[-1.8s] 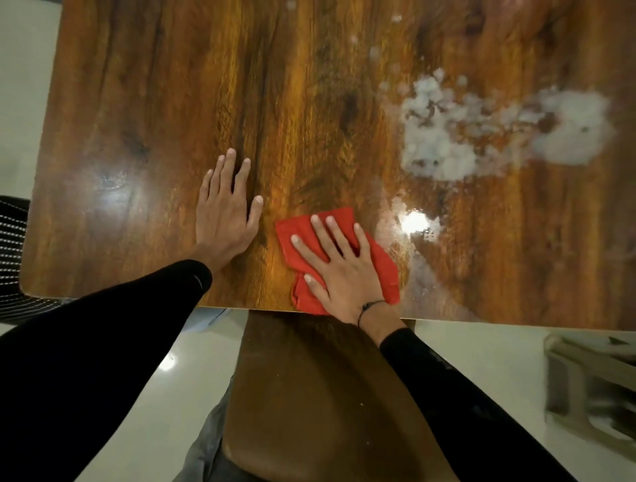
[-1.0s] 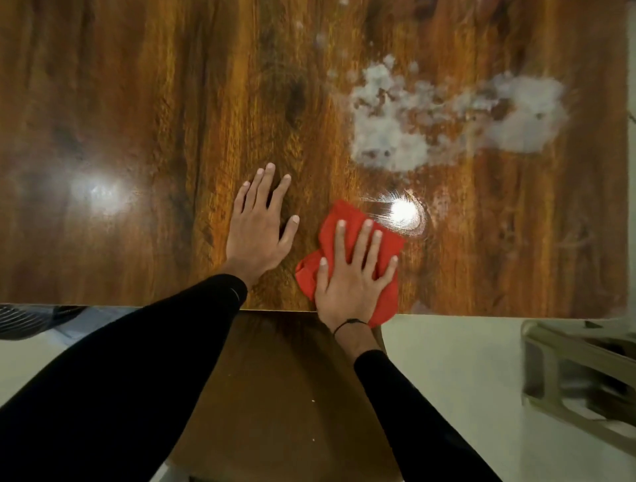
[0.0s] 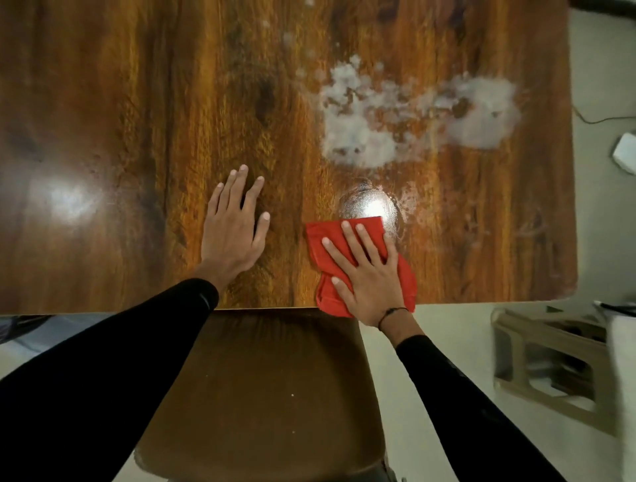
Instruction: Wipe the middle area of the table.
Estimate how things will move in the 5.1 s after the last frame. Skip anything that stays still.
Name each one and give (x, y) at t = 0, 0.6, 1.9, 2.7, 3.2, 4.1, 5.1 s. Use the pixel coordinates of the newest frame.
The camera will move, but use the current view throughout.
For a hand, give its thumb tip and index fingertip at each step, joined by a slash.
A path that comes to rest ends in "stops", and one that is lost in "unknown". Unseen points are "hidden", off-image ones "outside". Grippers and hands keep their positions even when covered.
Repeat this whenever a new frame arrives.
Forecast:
red cloth: (360, 266) (402, 267) (456, 215) (492, 212) (517, 258) (533, 245) (551, 248)
left hand: (262, 208)/(254, 174) (354, 227)/(346, 201) (384, 239)/(364, 202) (392, 239)/(373, 204) (464, 218)/(454, 186) (466, 223)/(448, 187) (505, 209)/(484, 187)
right hand: (331, 271)/(331, 233) (370, 279)/(368, 239) (426, 216)/(437, 179) (467, 208)/(479, 175) (490, 262)/(496, 226) (506, 248)/(514, 213) (530, 252)/(536, 218)

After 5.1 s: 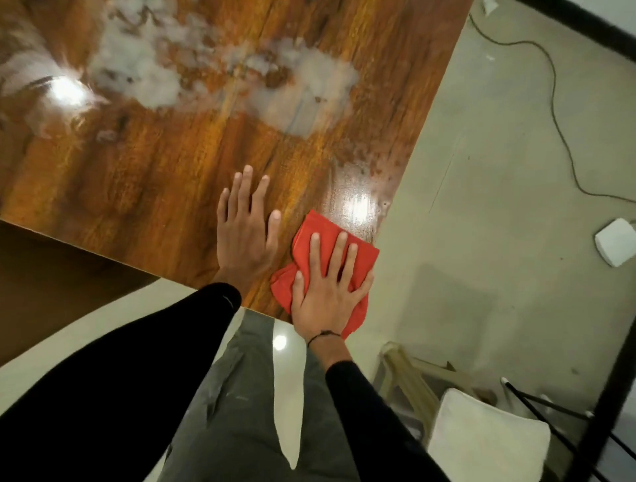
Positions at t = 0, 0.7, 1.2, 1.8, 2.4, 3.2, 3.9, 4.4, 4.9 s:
red cloth: (327, 273) (359, 192) (326, 197) (340, 93) (257, 124) (242, 147) (265, 146) (213, 123) (174, 129)
left hand: (274, 207)/(260, 173) (276, 210)/(250, 173) (251, 200)/(212, 177) (236, 196)/(184, 186) (237, 198)/(184, 188) (230, 198)/(181, 189) (163, 178)/(128, 175) (156, 184)/(123, 179) (156, 184)/(125, 178)
right hand: (303, 269)/(325, 235) (345, 196)/(369, 161) (308, 228)/(282, 192) (319, 108)/(310, 63) (239, 148)/(211, 111) (229, 177)/(197, 145) (255, 176)/(218, 143) (198, 144)/(170, 101) (165, 160)/(121, 128)

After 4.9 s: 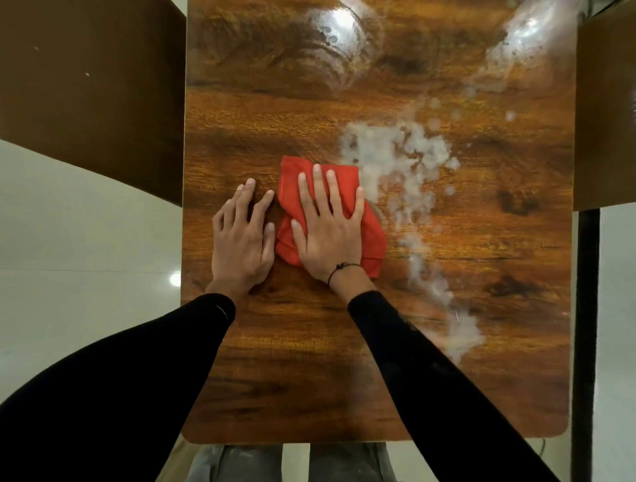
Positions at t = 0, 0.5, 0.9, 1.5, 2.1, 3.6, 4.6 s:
red cloth: (328, 216) (342, 235) (331, 151) (331, 166) (341, 209) (349, 192) (373, 287)
right hand: (297, 217)/(310, 173) (311, 236)/(326, 193) (302, 147)/(315, 102) (299, 169)/(306, 124) (311, 216)/(316, 169) (316, 189)/(314, 148) (371, 273)/(365, 235)

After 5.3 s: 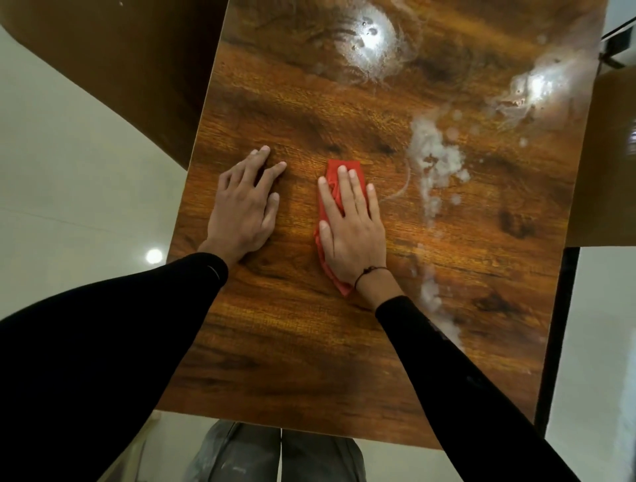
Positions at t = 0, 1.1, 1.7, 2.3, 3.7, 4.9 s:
red cloth: (344, 225) (355, 308) (325, 327) (355, 283) (369, 326) (504, 405)
left hand: (276, 190)/(277, 160) (277, 247)/(277, 214) (276, 283)/(267, 245) (286, 286)/(273, 245) (292, 293)/(269, 248) (386, 340)/(377, 304)
right hand: (323, 216)/(328, 172) (338, 299)/(345, 255) (307, 330)/(293, 285) (325, 283)/(332, 235) (347, 323)/(355, 277) (492, 391)/(515, 357)

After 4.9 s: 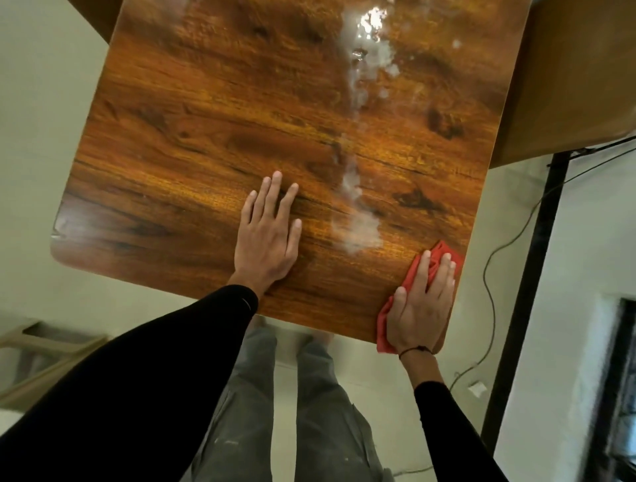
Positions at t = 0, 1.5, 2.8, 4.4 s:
red cloth: (417, 297) (393, 281) (380, 288) (399, 180)
right hand: (406, 283)/(434, 253) (374, 275)/(383, 234) (364, 278)/(392, 248) (390, 170)/(428, 143)

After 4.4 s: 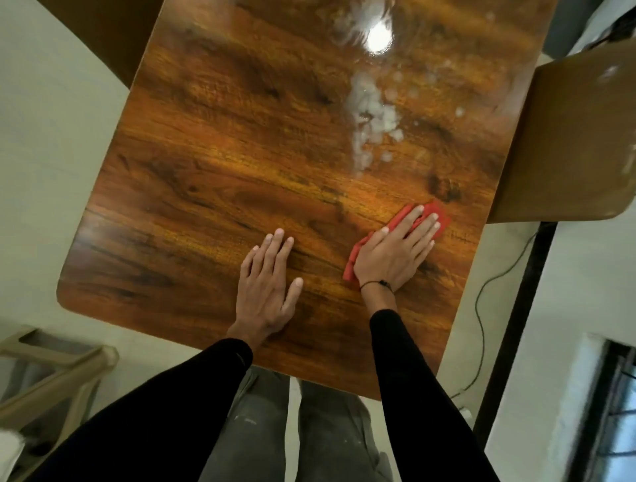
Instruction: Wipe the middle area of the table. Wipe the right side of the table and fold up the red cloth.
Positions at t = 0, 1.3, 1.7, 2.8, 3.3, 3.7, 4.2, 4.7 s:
red cloth: (396, 241) (380, 272) (439, 226) (465, 230) (443, 314) (497, 404) (540, 372) (520, 317)
left hand: (299, 270)/(286, 235) (339, 212)/(321, 173) (340, 212)/(320, 175) (400, 242)/(392, 211) (403, 246)/(392, 218) (373, 333)/(368, 319) (388, 337)/(384, 334) (442, 316)/(450, 317)
right hand: (388, 232)/(425, 210) (361, 272)/(368, 229) (424, 218)/(449, 182) (451, 229)/(463, 189) (449, 294)/(470, 281) (510, 383)/(509, 389) (547, 341)/(552, 361) (529, 298)/(489, 292)

